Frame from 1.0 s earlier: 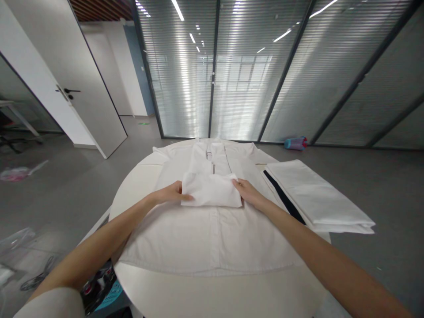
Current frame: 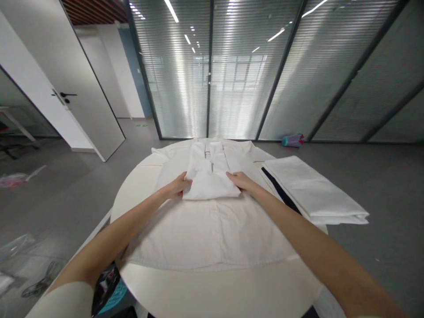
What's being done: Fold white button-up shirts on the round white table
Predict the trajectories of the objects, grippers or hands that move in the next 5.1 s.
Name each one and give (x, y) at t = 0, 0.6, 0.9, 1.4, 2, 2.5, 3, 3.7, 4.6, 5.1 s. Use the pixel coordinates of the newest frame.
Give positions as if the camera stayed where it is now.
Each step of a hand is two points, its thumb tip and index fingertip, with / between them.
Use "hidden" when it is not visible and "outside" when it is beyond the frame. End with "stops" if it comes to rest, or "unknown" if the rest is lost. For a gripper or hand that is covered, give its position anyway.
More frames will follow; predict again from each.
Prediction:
left hand: (196, 183)/(194, 175) (197, 182)/(196, 174) (198, 181)/(193, 171) (193, 196)/(188, 172) (200, 178)/(201, 171) (206, 188)/(207, 175) (206, 188)/(207, 176) (194, 154)/(195, 150) (198, 139)/(198, 141) (197, 142)/(196, 137)

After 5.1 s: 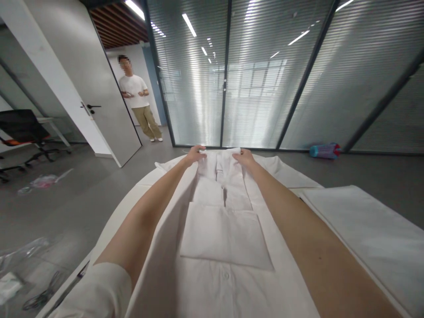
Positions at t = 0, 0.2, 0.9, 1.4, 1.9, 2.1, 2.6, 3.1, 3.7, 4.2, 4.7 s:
white button-up shirt: (223, 207) (223, 205) (224, 214) (224, 216) (223, 213) (223, 213) (225, 219) (223, 222) (223, 218) stops
left hand: (207, 157)/(206, 150) (203, 162)/(207, 154) (209, 198)/(212, 194) (213, 191)/(214, 192) (215, 204)/(217, 187) (202, 203)/(203, 191) (188, 246)/(189, 215) (185, 256)/(193, 218) (193, 210)/(198, 202) (205, 204)/(211, 198) (204, 204)/(212, 202)
right hand: (233, 156)/(233, 156) (235, 159)/(234, 155) (243, 198)/(238, 195) (236, 193)/(235, 192) (227, 194)/(228, 183) (239, 198)/(242, 189) (255, 238)/(253, 218) (259, 247)/(256, 231) (255, 214)/(250, 204) (240, 202)/(235, 199) (238, 208)/(235, 207)

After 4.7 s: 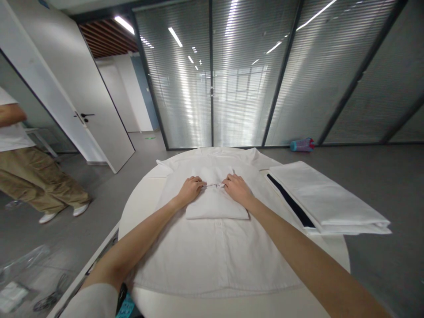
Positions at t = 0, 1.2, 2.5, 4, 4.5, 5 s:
left hand: (201, 185)/(207, 184) (209, 179)/(209, 172) (196, 171)/(198, 163) unknown
right hand: (226, 185)/(224, 186) (220, 176)/(220, 176) (228, 166)/(228, 160) (239, 193)/(227, 184) stops

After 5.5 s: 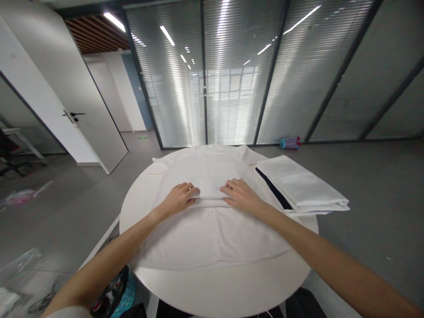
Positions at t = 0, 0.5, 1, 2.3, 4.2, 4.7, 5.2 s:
white button-up shirt: (209, 191) (208, 193) (207, 193) (281, 153) (279, 168) stops
white button-up shirt: (212, 218) (212, 218) (212, 218) (212, 218) (212, 218) (212, 218) (210, 210)
left hand: (193, 197)/(198, 192) (200, 200)/(198, 197) (205, 199)/(206, 184) (250, 150)/(256, 148) unknown
right hand: (225, 197)/(222, 192) (218, 196)/(221, 197) (206, 189)/(207, 180) (288, 148)/(291, 154) (212, 167)/(212, 166) stops

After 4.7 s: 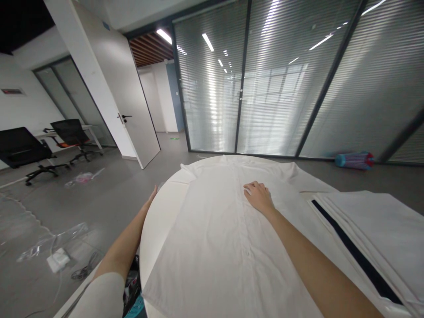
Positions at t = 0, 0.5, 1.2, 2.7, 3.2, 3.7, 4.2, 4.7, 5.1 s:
right hand: (246, 190)/(244, 187) (246, 190)/(244, 187) (223, 179)/(221, 178) (288, 191)/(294, 184) (288, 209)/(286, 207) (290, 214)/(289, 210) stops

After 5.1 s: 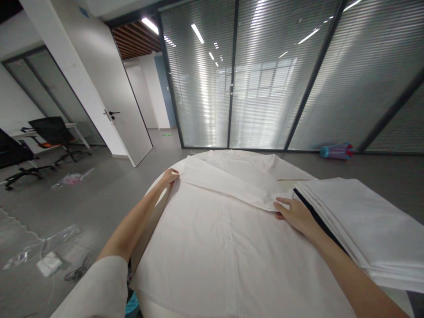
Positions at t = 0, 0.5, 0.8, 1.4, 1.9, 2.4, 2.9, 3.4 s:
left hand: (178, 176)/(178, 175) (196, 165)/(195, 160) (198, 167)/(196, 162) (199, 169)/(197, 163) (200, 168)/(198, 164) (201, 167)/(198, 161) (200, 173)/(199, 169) (197, 190)/(197, 181)
right hand: (275, 202)/(274, 200) (277, 204)/(275, 203) (281, 211)/(275, 208) (283, 212)/(278, 209) (281, 215)/(279, 213) (284, 216)/(281, 215) (286, 216)/(284, 217) (278, 210)/(280, 215)

